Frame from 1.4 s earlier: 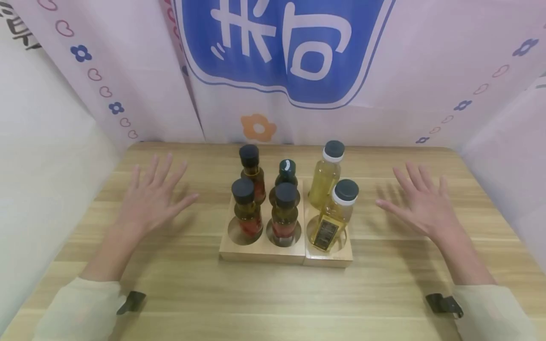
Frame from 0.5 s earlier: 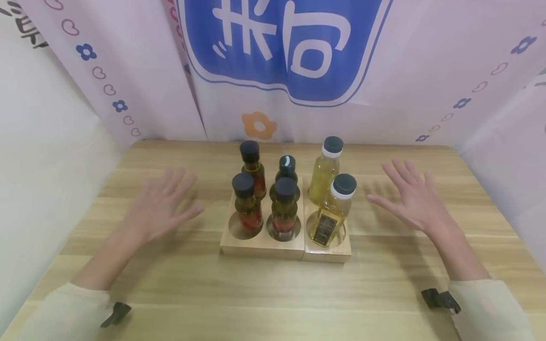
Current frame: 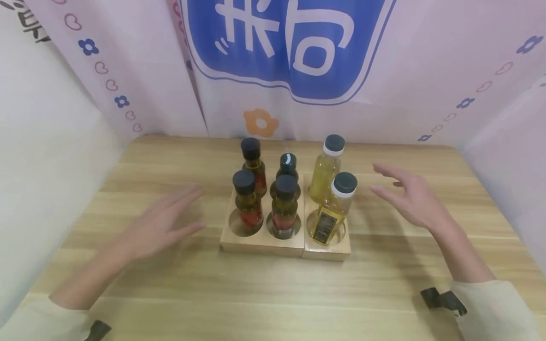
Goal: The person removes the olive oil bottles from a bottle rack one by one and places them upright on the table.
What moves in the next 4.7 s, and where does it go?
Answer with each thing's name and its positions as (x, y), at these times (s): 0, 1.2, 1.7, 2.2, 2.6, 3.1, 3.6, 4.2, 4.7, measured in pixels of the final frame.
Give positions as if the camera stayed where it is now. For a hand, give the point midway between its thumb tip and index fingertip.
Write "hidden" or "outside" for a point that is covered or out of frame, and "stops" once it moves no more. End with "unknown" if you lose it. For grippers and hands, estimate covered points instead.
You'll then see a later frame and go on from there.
clear bottle of pale yellow oil: (326, 171) (326, 171) (325, 171) (325, 171) (325, 172) (325, 172) (334, 156) (344, 139) (364, 139)
left hand: (199, 206) (226, 215) stops
right hand: (365, 174) (329, 158) (323, 159) (322, 159) (322, 159) (322, 159) (332, 134) (343, 114) (364, 118)

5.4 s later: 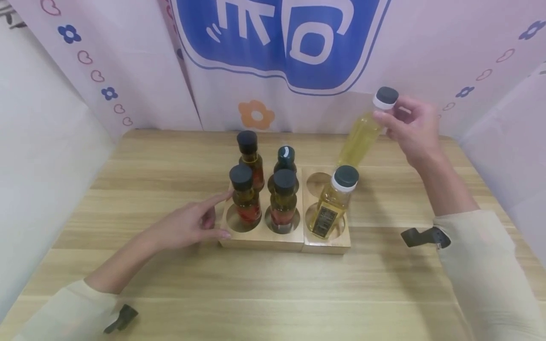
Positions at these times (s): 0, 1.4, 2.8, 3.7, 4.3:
clear bottle of pale yellow oil: (365, 134) (338, 135) stops
right hand: (365, 114) (335, 116) (352, 130) (332, 193) (330, 192)

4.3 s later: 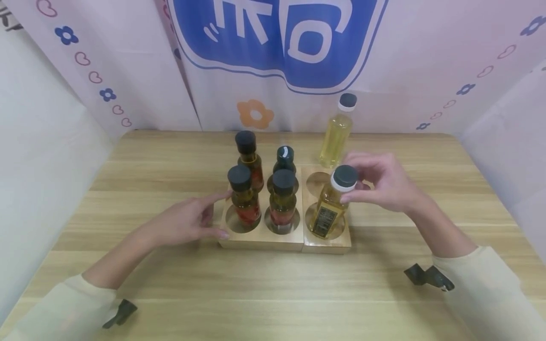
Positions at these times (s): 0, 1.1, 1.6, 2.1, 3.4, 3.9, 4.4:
clear oil bottle with black label: (332, 204) (342, 195) (366, 170) (382, 154) (384, 146) (378, 140) (373, 137)
right hand: (329, 192) (344, 173) (377, 141) (390, 125) (387, 121) (380, 117) (376, 116)

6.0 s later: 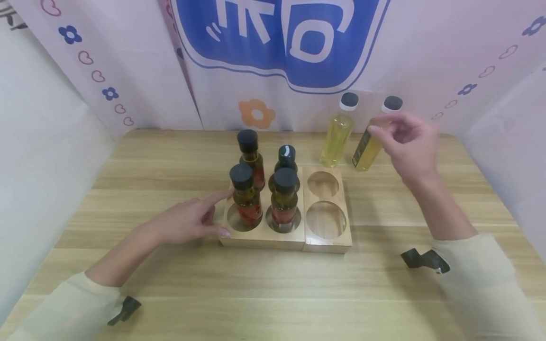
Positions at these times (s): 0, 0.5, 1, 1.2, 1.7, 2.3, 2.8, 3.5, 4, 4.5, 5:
small dark green oil bottle: (286, 166) (286, 166) (286, 166) (286, 166) (286, 166) (285, 165) (284, 166) (288, 159) (295, 142) (301, 132) (301, 140)
right hand: (363, 125) (318, 143) (290, 151) (283, 154) (277, 156) (276, 159) (276, 159) (281, 147) (291, 125) (293, 115) (294, 119)

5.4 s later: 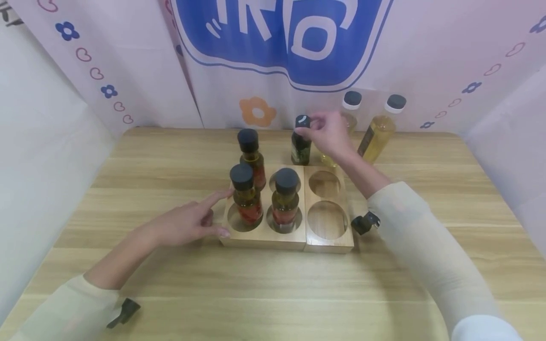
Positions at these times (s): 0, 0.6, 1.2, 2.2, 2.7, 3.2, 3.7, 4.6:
dark oil bottle with red label: (285, 202) (285, 202) (285, 202) (284, 202) (284, 202) (287, 198) (290, 191) (293, 176)
right hand: (294, 123) (297, 122) (298, 124) (277, 190) (275, 191) (279, 180) (282, 175) (289, 149)

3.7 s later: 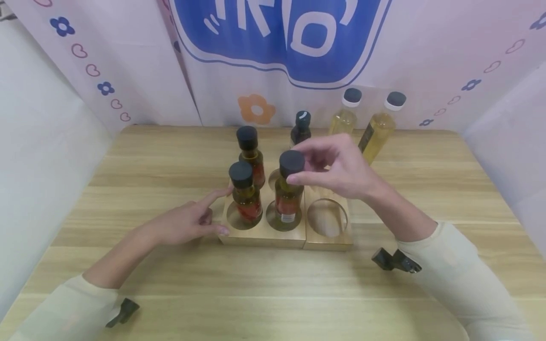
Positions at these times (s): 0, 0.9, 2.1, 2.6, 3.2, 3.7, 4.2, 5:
dark oil bottle with red label: (289, 189) (293, 174) (294, 137) (288, 129) (279, 124) (273, 130) stops
right hand: (281, 173) (289, 147) (291, 107) (282, 99) (272, 96) (264, 103) (263, 106) (265, 107)

